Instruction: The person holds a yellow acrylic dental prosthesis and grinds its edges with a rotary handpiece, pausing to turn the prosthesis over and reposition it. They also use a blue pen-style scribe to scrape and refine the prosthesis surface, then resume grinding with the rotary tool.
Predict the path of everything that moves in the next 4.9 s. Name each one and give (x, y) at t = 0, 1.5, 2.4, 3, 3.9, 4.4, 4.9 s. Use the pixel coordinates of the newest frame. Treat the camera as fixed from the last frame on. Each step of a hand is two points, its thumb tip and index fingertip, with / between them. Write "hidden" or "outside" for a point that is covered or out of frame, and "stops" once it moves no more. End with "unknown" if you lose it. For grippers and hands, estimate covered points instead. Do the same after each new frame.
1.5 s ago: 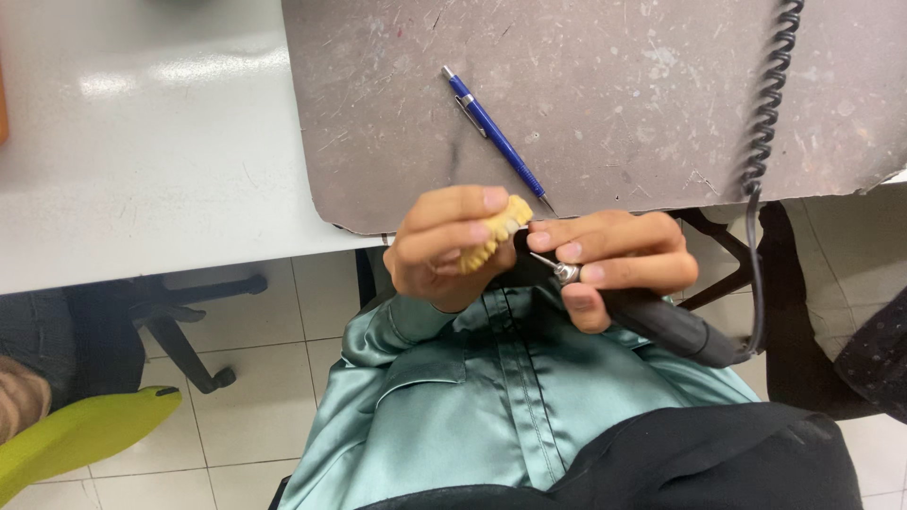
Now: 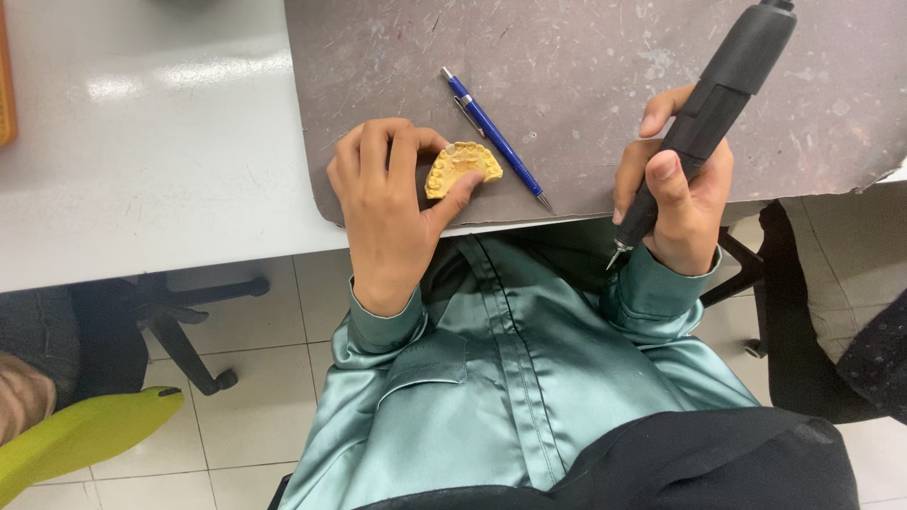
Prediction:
yellow dental prosthesis: (462, 166) (508, 185) (501, 198) (508, 199) (513, 208) (513, 209) (505, 204)
black rotary handpiece: (704, 120) (602, 136) (611, 132) (635, 133) (628, 138) (629, 143) (638, 140)
left hand: (482, 175)/(440, 150) (510, 225)/(478, 183) (540, 217)/(469, 177) (519, 218)/(503, 191) (523, 215)/(517, 195) (529, 217)/(514, 197) (532, 225)/(503, 197)
right hand: (667, 161)/(651, 136) (513, 190)/(565, 163) (542, 190)/(573, 162) (549, 189)/(595, 162) (521, 200)/(581, 163) (521, 191)/(579, 162) (542, 180)/(586, 160)

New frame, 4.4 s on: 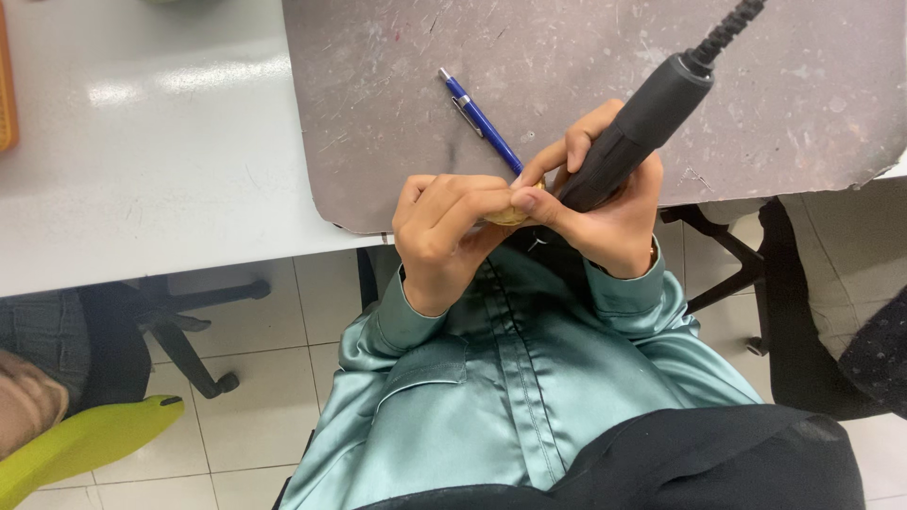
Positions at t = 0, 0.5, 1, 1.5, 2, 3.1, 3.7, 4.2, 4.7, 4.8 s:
yellow dental prosthesis: (512, 210) (505, 204) (502, 185) (510, 126) (504, 135) stops
black rotary handpiece: (626, 143) (636, 140) (655, 134) (672, 125) (708, 126) (581, 224) (687, 221) (660, 203) (625, 214) (619, 214)
blue pen-style scribe: (492, 136) (492, 136) (492, 136) (511, 97) stops
left hand: (528, 217)/(513, 197) (531, 225)/(502, 197) (510, 207)/(486, 180) (511, 148)/(501, 120) (513, 166)/(491, 117) (544, 235)/(562, 199) (643, 272)/(646, 193) (606, 238)/(638, 277) (602, 273)/(611, 271) (604, 275)/(614, 267)
right hand: (520, 191)/(577, 163) (540, 180)/(585, 160) (603, 153)/(602, 152) (659, 137)/(628, 139) (768, 142)/(665, 135) (629, 286)/(631, 222) (707, 244)/(738, 183) (698, 209)/(658, 177) (632, 240)/(612, 186) (619, 242)/(658, 112)

